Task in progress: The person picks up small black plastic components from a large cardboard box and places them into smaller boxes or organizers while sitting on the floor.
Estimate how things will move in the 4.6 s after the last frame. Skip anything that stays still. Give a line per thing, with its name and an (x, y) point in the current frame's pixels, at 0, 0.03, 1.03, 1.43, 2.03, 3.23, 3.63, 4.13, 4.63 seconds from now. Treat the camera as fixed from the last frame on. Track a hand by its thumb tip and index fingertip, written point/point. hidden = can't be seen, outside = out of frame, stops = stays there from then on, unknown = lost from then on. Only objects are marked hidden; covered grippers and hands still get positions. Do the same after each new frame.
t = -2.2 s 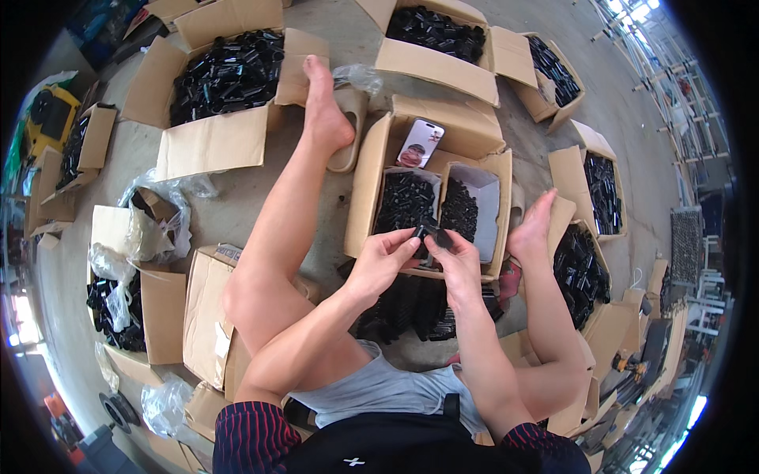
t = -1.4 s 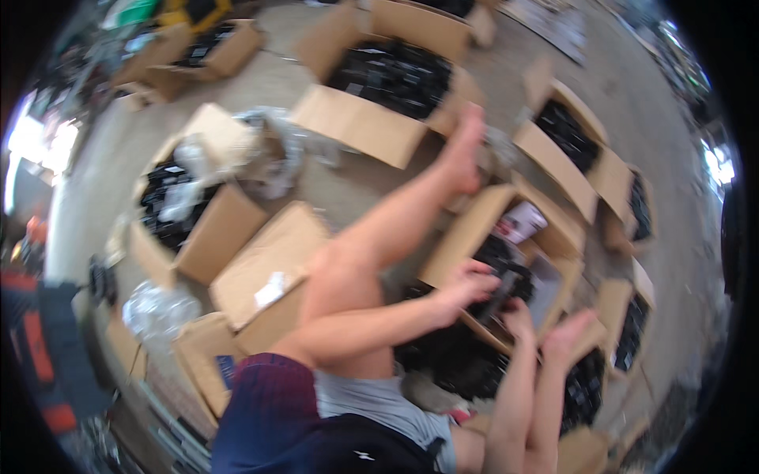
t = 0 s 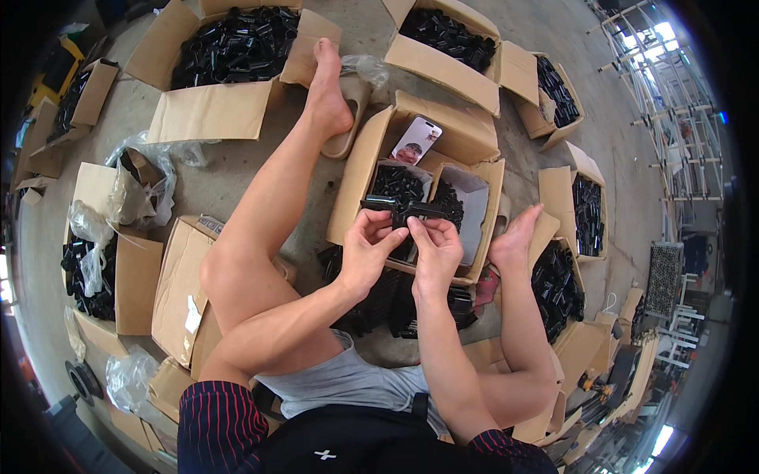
black pipe joint assembly: (402, 209) (402, 208) (402, 208) (405, 209) (407, 206) (389, 197) stops
left hand: (403, 232)/(391, 218) (403, 232)/(391, 218) (404, 230)/(392, 217) (405, 230)/(393, 218) (409, 230)/(396, 217) (394, 217)/(381, 207) stops
right hand: (414, 220)/(425, 220) (413, 220)/(422, 218) (414, 218)/(416, 218) (415, 220)/(416, 219) (420, 218)/(420, 217) (441, 145)/(453, 135) (443, 141)/(453, 129) (430, 133)/(445, 128) (439, 130)/(450, 127)

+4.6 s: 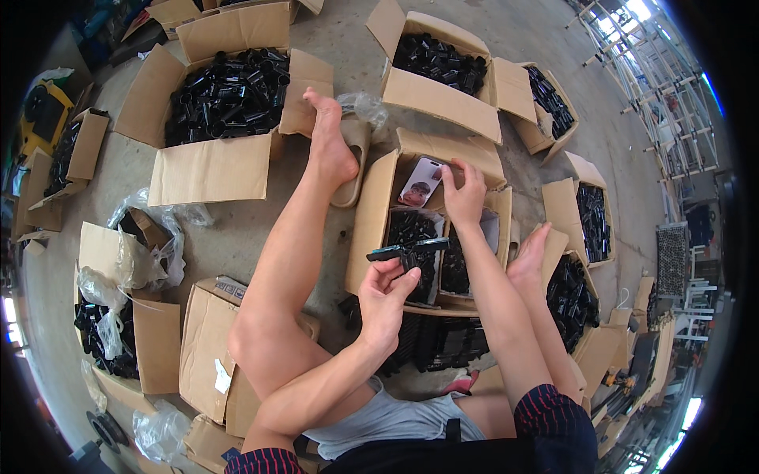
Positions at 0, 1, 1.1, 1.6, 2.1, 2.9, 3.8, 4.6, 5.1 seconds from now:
black pipe joint assembly: (407, 251) (421, 276) (424, 271) (375, 248) (401, 253) (427, 279) (433, 291) (424, 280) (388, 259)
left hand: (415, 272)/(401, 263) (414, 266)/(416, 243) (421, 263)/(418, 233) (391, 257)/(380, 219) (412, 267)/(404, 233) (432, 289)/(432, 272) (435, 301)/(434, 282) (429, 292)/(422, 273) (390, 254)/(377, 227)
right hand: (445, 168)/(455, 162) (420, 313)/(437, 282) (424, 312)/(446, 279) (478, 330)/(481, 319) (471, 322)/(469, 317) (466, 303)/(465, 295) (442, 309)/(449, 307) (434, 295)/(441, 294) (458, 268)/(463, 258)

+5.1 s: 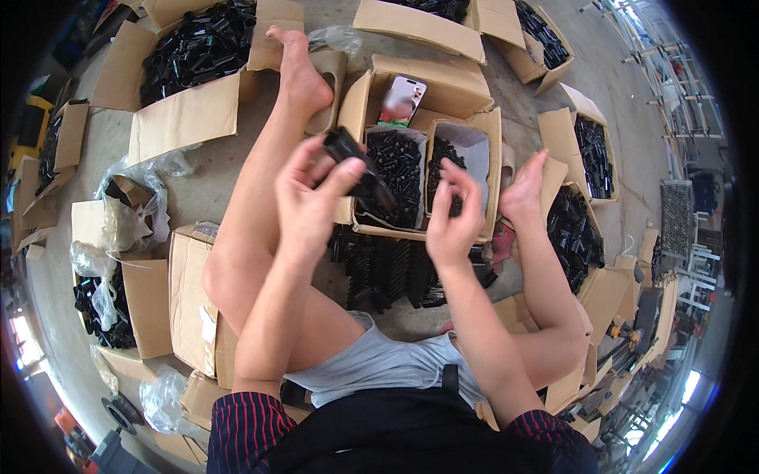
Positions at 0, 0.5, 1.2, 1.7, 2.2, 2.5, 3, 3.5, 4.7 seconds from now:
black pipe joint assembly: (358, 169) (339, 159) (387, 188) (377, 176) (399, 200) (409, 201) (395, 205) (391, 204) (415, 214)
left hand: (359, 163)/(344, 137) (343, 154)/(330, 132) (378, 176)/(377, 151) (383, 178)/(370, 155) (388, 183)/(392, 183) (404, 192)/(413, 187) (386, 188)/(396, 190) (386, 193)/(387, 191) (408, 209)/(400, 201)
right hand: (443, 183)/(447, 172) (400, 168)/(402, 159) (410, 179)/(414, 167) (382, 202)/(393, 169) (408, 197)/(408, 183) (418, 198)/(416, 191) (435, 164)/(437, 159) (428, 171)/(425, 162) (420, 212)/(423, 207)

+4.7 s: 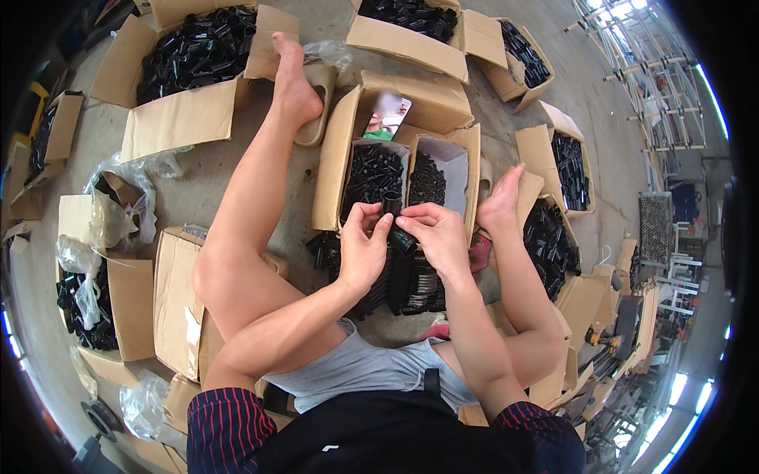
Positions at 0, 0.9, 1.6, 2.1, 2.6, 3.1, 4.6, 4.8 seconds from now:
black pipe joint assembly: (396, 222) (396, 220) (390, 218) (374, 224) (370, 216) (366, 220) (432, 238) (417, 232)
left hand: (389, 216)/(382, 209) (392, 219)/(385, 212) (388, 218)/(380, 211) (373, 217)/(367, 214) (365, 213)/(358, 209) (362, 212)/(356, 209) (415, 252)/(427, 251) (410, 254)/(417, 249)
right hand: (400, 220)/(404, 215) (405, 219)/(409, 219) (400, 217)/(407, 217) (392, 216)/(400, 215) (382, 217)/(391, 212) (383, 219)/(390, 217) (451, 235)/(451, 220) (440, 233)/(442, 214)

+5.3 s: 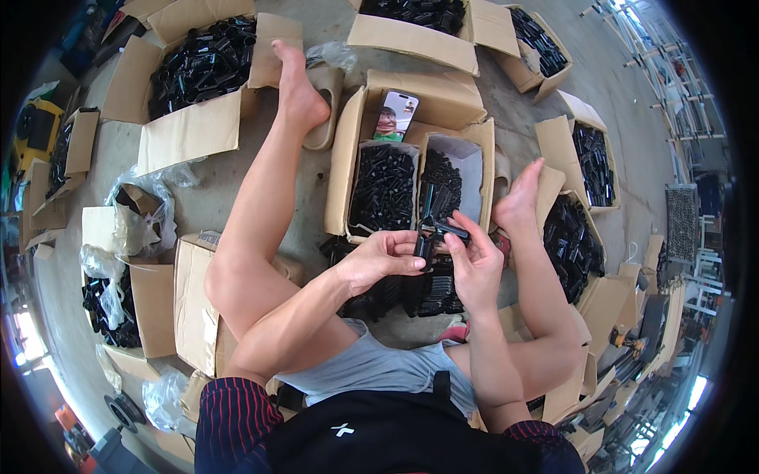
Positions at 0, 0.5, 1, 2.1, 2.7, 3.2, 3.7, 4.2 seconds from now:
black pipe joint assembly: (428, 228) (424, 217) (418, 191) (376, 167) (393, 196) (392, 198) (392, 198) (396, 193)
left hand: (425, 261)/(435, 245) (419, 245)/(421, 220) (393, 221)/(391, 185) (362, 197)/(359, 159) (387, 217)/(389, 176) stops
right hand: (450, 236)/(457, 213) (452, 221)/(455, 204) (447, 200)/(443, 186) (433, 168)/(435, 161) (404, 190)/(402, 183) (406, 194)/(401, 188) (406, 196)/(402, 189) (422, 186)/(419, 178)

